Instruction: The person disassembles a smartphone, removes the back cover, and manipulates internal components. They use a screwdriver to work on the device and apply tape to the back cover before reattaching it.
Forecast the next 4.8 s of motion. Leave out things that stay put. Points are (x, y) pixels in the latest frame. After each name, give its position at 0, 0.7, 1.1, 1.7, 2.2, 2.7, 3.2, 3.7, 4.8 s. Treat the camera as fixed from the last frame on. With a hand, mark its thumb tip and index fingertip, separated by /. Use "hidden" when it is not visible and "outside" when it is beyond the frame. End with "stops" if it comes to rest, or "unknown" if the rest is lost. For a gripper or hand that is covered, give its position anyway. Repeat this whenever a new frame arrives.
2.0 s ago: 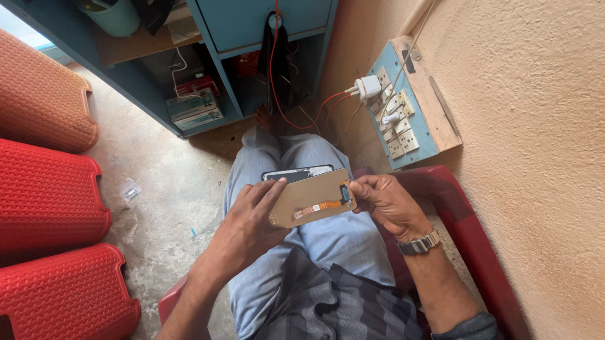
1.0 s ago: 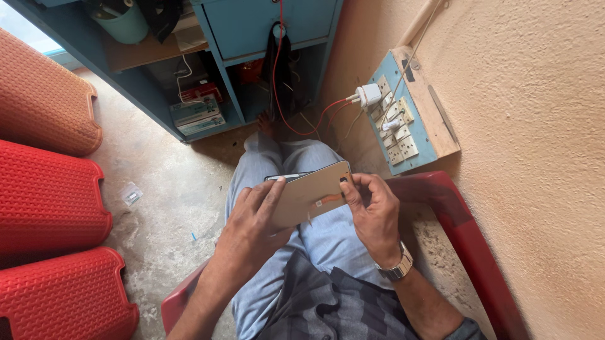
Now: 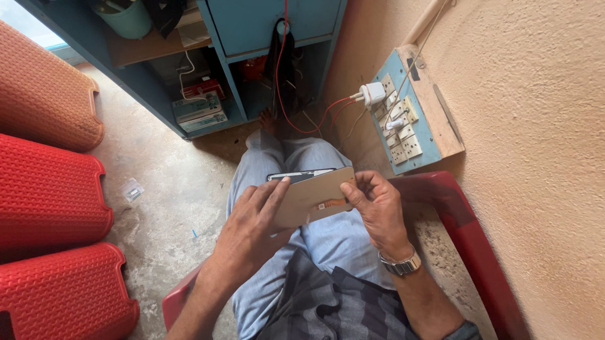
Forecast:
phone display panel with tan back and black printed front: (314, 197) (309, 212) (314, 218) (331, 199) (343, 193) (340, 194) (341, 188) (313, 216) (314, 214)
left hand: (290, 231)/(286, 177) (282, 217)/(267, 169) (282, 217)/(270, 168) (273, 256)/(264, 229) (343, 330)/(350, 305) (366, 299)/(371, 270) (342, 245)/(340, 212) (291, 188)/(310, 196) (293, 188)/(310, 195)
right hand: (345, 187)/(347, 179) (346, 188)/(345, 194) (392, 170)/(374, 164) (372, 193)/(323, 195) (382, 192)/(334, 188) (379, 193)/(331, 190) (378, 195)/(332, 192) (342, 213)/(323, 206) (347, 227)/(314, 223)

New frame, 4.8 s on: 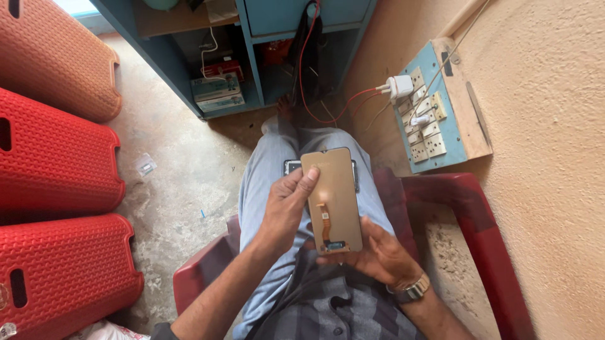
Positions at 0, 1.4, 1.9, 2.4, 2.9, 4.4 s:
phone display panel with tan back and black printed front: (331, 200) (418, 165) (386, 164) (364, 168) (362, 183) (346, 189)
opened smartphone body: (293, 167) (315, 174) (320, 183) (320, 185) (318, 186) (308, 189)
left hand: (313, 171)/(328, 180) (299, 195)/(278, 117) (292, 210)/(271, 118) (292, 212)/(271, 119) (292, 213)/(271, 120) (310, 223)/(278, 128)
right hand: (363, 217)/(329, 210) (423, 204)/(405, 172) (385, 216)/(387, 180) (376, 225)/(379, 188) (376, 228)/(385, 175) (366, 233)/(373, 175)

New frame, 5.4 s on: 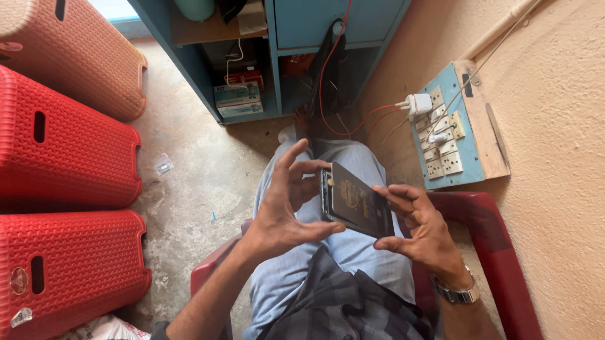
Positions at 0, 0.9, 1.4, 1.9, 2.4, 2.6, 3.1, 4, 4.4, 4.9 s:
phone display panel with tan back and black printed front: (362, 200) (356, 210) (356, 208) (355, 210) (356, 214) (357, 215) (348, 209) (345, 208) (344, 215) (348, 217)
opened smartphone body: (327, 196) (319, 203) hidden hidden hidden hidden hidden (347, 190) hidden hidden
left hand: (339, 233)/(301, 141) (332, 246)/(304, 146) (326, 244)/(301, 147) (316, 206)/(317, 185) (313, 205)/(317, 186) (313, 207)/(318, 189) (305, 201)/(307, 183) (306, 205)/(304, 189) (307, 209)/(307, 191) (308, 208)/(310, 192)
right hand: (379, 247)/(390, 188) (377, 254)/(395, 194) (371, 249)/(400, 194) (369, 256)/(402, 195) (404, 231)/(394, 220) (403, 232)/(394, 221) (393, 223)/(381, 213) (389, 218)/(382, 209) (390, 216)/(382, 206) (393, 216)/(386, 205)

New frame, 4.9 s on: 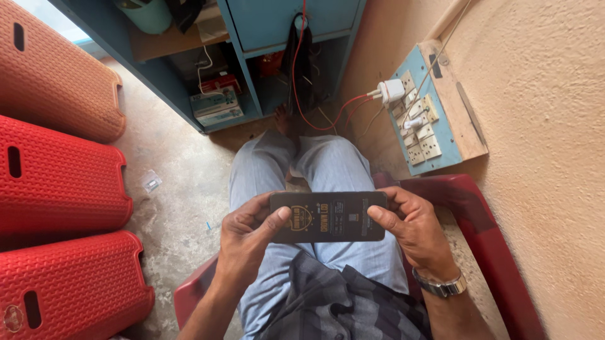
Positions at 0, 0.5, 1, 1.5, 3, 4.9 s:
phone display panel with tan back and black printed front: (328, 217) (325, 218) (324, 215) (321, 217) (243, 159) hidden
left hand: (285, 213)/(288, 197) (285, 211)/(290, 200) (291, 219)/(286, 194) (287, 215)/(271, 190) (229, 150)/(222, 136) unknown
right hand: (374, 210)/(367, 200) (367, 204)/(360, 201) (366, 208)/(358, 202) (357, 223)/(350, 219) (300, 191)/(289, 181) outside

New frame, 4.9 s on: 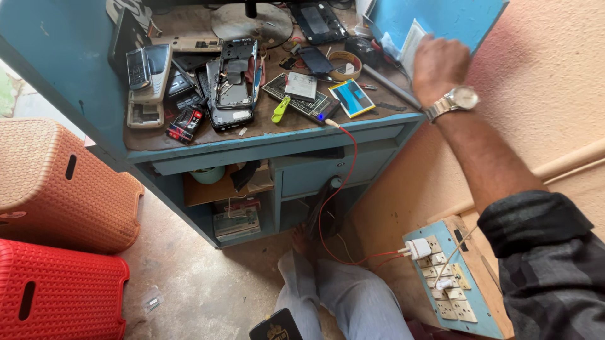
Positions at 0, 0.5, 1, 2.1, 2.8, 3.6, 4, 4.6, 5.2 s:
small light blue cloth: (389, 47) (382, 47) hidden outside outside outside outside outside outside
white printed packet: (414, 47) (422, 93) stops
right hand: (427, 49)/(434, 45) (386, 52)/(391, 50) unknown

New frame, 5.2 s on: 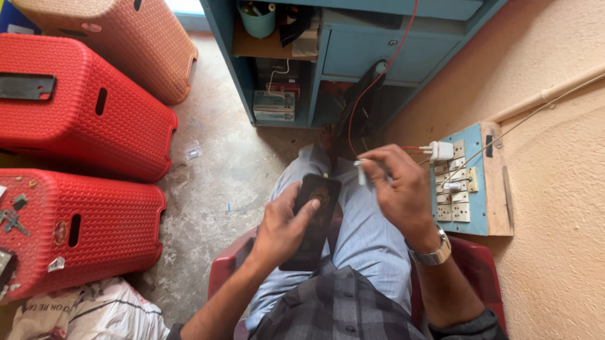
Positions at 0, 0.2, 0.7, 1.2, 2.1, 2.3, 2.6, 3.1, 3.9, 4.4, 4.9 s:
phone display panel with tan back and black printed front: (311, 222) (315, 203) (311, 187) (293, 165) (303, 163) (301, 162) (273, 161) (296, 170) hidden hidden hidden
opened smartphone body: hidden hidden hidden hidden hidden hidden hidden hidden (334, 193) (334, 206) (336, 211)
small light blue cloth: (361, 173) (375, 183) (341, 209) (341, 230) (339, 223) (340, 221) (442, 64) outside hidden hidden hidden
left hand: (315, 203)/(313, 191) (313, 181)/(317, 169) (304, 163)/(306, 155) (282, 142)/(285, 135) (290, 143)/(294, 136) (287, 141)/(290, 136) (259, 144)/(260, 138) (293, 159)/(289, 152) (331, 211)/(328, 172) (328, 209)/(332, 194) (330, 217)/(335, 200)
right hand: (362, 165)/(362, 159) (372, 175)/(372, 166) (340, 206)/(336, 196) (335, 221)/(325, 220) (328, 204)/(316, 201) (331, 202)/(321, 199) (450, 47)/(455, 39) outside (371, 192)/(359, 182) (360, 208)/(356, 187) (355, 211)/(353, 191)

